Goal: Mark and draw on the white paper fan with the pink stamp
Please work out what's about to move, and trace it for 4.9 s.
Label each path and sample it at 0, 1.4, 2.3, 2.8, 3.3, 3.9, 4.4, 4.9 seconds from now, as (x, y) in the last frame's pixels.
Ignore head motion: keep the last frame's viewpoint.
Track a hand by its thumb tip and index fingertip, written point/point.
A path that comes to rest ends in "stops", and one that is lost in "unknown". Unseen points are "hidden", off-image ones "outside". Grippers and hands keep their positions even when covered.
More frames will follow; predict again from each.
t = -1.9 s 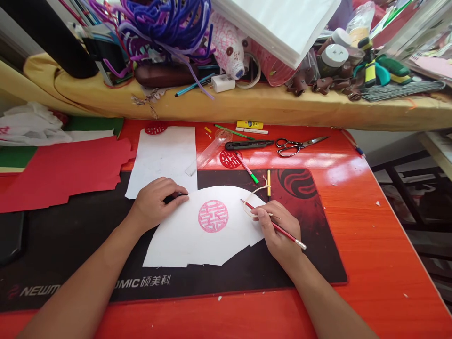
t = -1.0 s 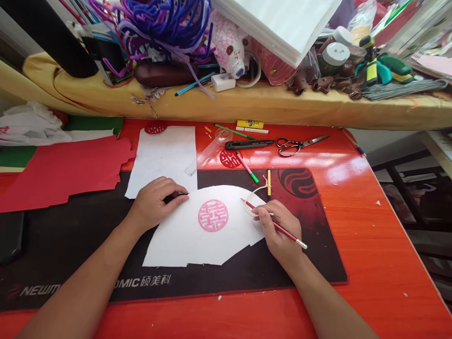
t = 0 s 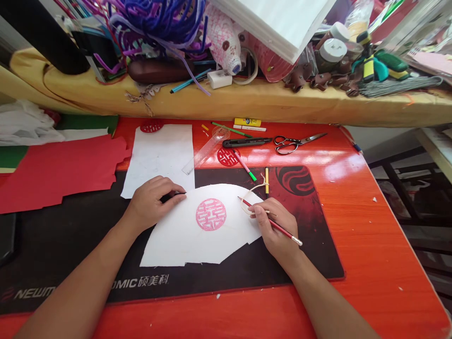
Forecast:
red pencil with white end: (270, 220) (277, 219) (281, 218) (284, 219) (332, 207) (288, 215) (277, 217) (275, 217)
yellow stick with string: (267, 180) (267, 180) (267, 180) (267, 180) (290, 180) (289, 183) (283, 184) (283, 184)
right hand: (257, 207)/(250, 213) (264, 204)/(257, 211) (269, 202)/(261, 210) (270, 202)/(261, 210) (334, 183)/(312, 187) (277, 198)/(264, 204) (264, 203)/(255, 209) (262, 204)/(253, 210)

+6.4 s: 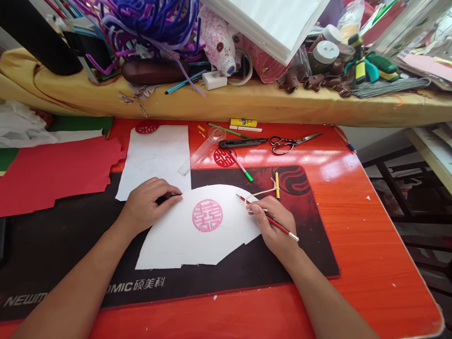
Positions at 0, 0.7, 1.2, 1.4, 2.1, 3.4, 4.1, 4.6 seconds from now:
red pencil with white end: (267, 218) (267, 219) (267, 219) (268, 219) (272, 219) (278, 216) stops
right hand: (253, 205)/(246, 211) (253, 206)/(246, 213) (254, 206)/(247, 213) (255, 206)/(248, 213) (258, 205)/(251, 212) (266, 201)/(258, 209) stops

